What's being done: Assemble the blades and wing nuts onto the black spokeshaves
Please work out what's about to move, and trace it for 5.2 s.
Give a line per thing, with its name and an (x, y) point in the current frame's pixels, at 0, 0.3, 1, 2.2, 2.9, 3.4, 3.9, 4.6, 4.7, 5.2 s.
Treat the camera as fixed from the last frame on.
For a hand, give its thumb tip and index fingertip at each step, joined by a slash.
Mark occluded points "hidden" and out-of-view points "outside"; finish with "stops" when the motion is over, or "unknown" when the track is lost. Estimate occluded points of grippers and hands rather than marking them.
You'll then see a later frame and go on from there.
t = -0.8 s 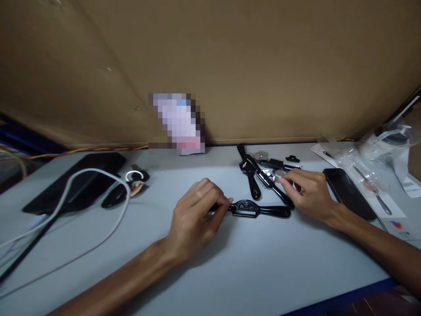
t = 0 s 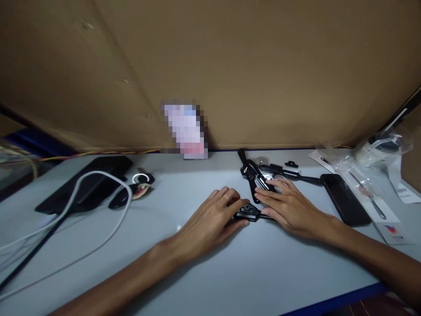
glossy black spokeshave: (247, 212) (247, 213) (246, 213) (241, 224) (241, 223) (242, 222) (243, 223) (244, 223) (241, 224) (238, 225)
dull black spokeshave: (290, 174) (290, 174) (290, 174) (290, 174) (290, 174) (290, 171) (291, 177) (286, 168) (273, 174) (252, 211)
black spokeshave with wing nut: (249, 171) (248, 178) (250, 180) (270, 198) (277, 194) stops
black spokeshave with wing nut: (262, 181) (266, 184) (269, 185) (286, 210) (288, 206) (299, 210) stops
left hand: (247, 219)/(250, 206) (245, 217)/(251, 206) (245, 217)/(252, 195) (244, 228)/(259, 203) (245, 229)/(257, 202) (247, 228)/(258, 209) (247, 229)/(258, 210) (247, 231)/(260, 203) (250, 235)/(263, 198) (251, 228)/(259, 201)
right hand: (260, 213)/(251, 199) (269, 199)/(277, 207) (288, 176)/(281, 156) (266, 216)/(262, 212) (268, 194)/(271, 180) (298, 172)/(299, 171) (305, 184)/(305, 187) (295, 176)/(299, 181) (284, 185)/(286, 187) (265, 209)/(269, 213)

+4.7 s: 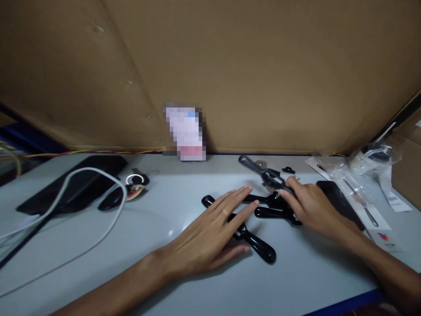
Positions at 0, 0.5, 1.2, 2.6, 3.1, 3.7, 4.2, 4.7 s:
dull black spokeshave: (272, 179) (250, 216) (250, 221) stops
black spokeshave with wing nut: (274, 200) (274, 200) (274, 200) (290, 214) (306, 221) (278, 179) stops
black spokeshave with wing nut: (293, 215) (293, 215) (293, 215) (297, 233) (314, 212) (296, 176) (293, 177) (285, 170)
slotted steel blade: (261, 164) (261, 164) (258, 165) (222, 193) stops
left hand: (246, 241)/(261, 203) (247, 234)/(256, 206) (251, 234)/(257, 207) (250, 232)/(254, 209) stops
right hand: (281, 191)/(283, 193) (262, 214)/(266, 218) (258, 169)/(262, 161) (310, 242)/(313, 234) (331, 249)/(315, 229) (277, 183)/(285, 180) (275, 187)/(288, 185) (282, 185)/(284, 179)

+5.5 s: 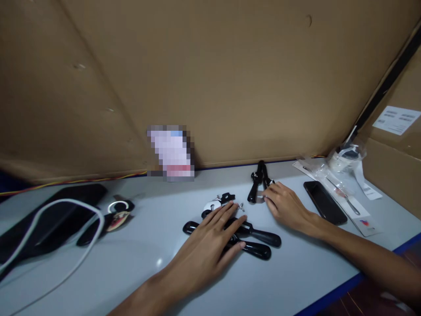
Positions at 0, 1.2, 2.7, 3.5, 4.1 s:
dull black spokeshave: (243, 229) (243, 229) (253, 219) (249, 223) (248, 232)
slotted steel blade: (260, 197) (248, 196) hidden (267, 209) (267, 209)
slotted steel blade: (211, 207) (211, 207) (237, 207) stops
small silver wing nut: (242, 207) (242, 207) (259, 198) (262, 201) (262, 201)
left hand: (243, 242)/(247, 217) (243, 241)/(246, 215) (240, 238)/(238, 212) (238, 235)/(239, 218) (242, 243)/(233, 235)
right hand: (269, 197)/(264, 198) (254, 213)/(245, 201) (264, 222)/(253, 211) (263, 232)/(254, 229) (261, 241)/(253, 231)

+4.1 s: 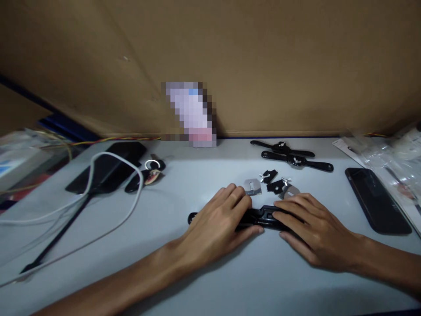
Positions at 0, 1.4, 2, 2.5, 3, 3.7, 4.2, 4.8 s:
glossy black spokeshave: (243, 223) (256, 216) (256, 216) (256, 215) (256, 215) (257, 214) (256, 220) (259, 220)
dull black spokeshave: (267, 214) (277, 216) (303, 170) (297, 172) stops
slotted steel blade: (291, 192) (291, 192) (291, 192) (291, 192) (290, 194) (293, 194) (293, 194) (305, 193)
left hand: (259, 223)/(250, 213) (260, 221)/(257, 214) (260, 223)/(264, 209) (260, 222)/(265, 208) (260, 222)/(263, 215) (258, 221)/(259, 217) (255, 223)/(250, 221) (260, 227)/(257, 220)
right hand: (281, 229)/(273, 214) (275, 232)/(281, 208) (312, 162)/(315, 183) (309, 172)/(305, 174) (286, 183)/(287, 181) (304, 179)/(304, 181) (286, 202)/(297, 189) (303, 200)/(297, 195)

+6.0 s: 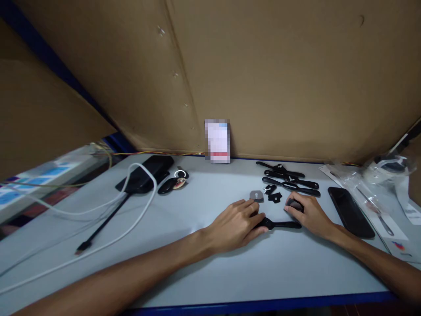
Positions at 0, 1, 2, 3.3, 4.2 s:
glossy black spokeshave: (264, 224) (262, 219) (253, 206) (267, 209) (267, 212)
slotted steel blade: (295, 205) (286, 205) (278, 223) (266, 208) (264, 211)
left hand: (268, 228)/(262, 222) (262, 228)/(261, 221) (260, 195)/(258, 206) (267, 204)/(263, 223) (266, 211)/(263, 230)
right hand: (285, 205)/(289, 209) (285, 199)/(289, 204) (278, 218)/(279, 220) (271, 208)/(274, 213) (272, 213)/(273, 224)

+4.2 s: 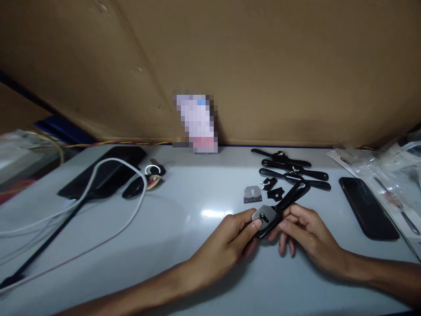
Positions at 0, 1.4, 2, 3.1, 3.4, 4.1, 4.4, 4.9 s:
black blade cap: (276, 193) hidden (275, 215) (262, 218) stops
left hand: (267, 220)/(264, 242) (266, 219)/(251, 234) (264, 216)/(259, 235) (266, 219)/(256, 237) (267, 221)/(261, 238) (264, 218)/(259, 238) (264, 219)/(258, 238) (265, 218)/(255, 235)
right hand: (274, 222)/(276, 233) (288, 198)/(285, 199) (271, 216)/(278, 210) (270, 223)/(280, 231) (266, 226)/(271, 238) (271, 221)/(275, 238) stops

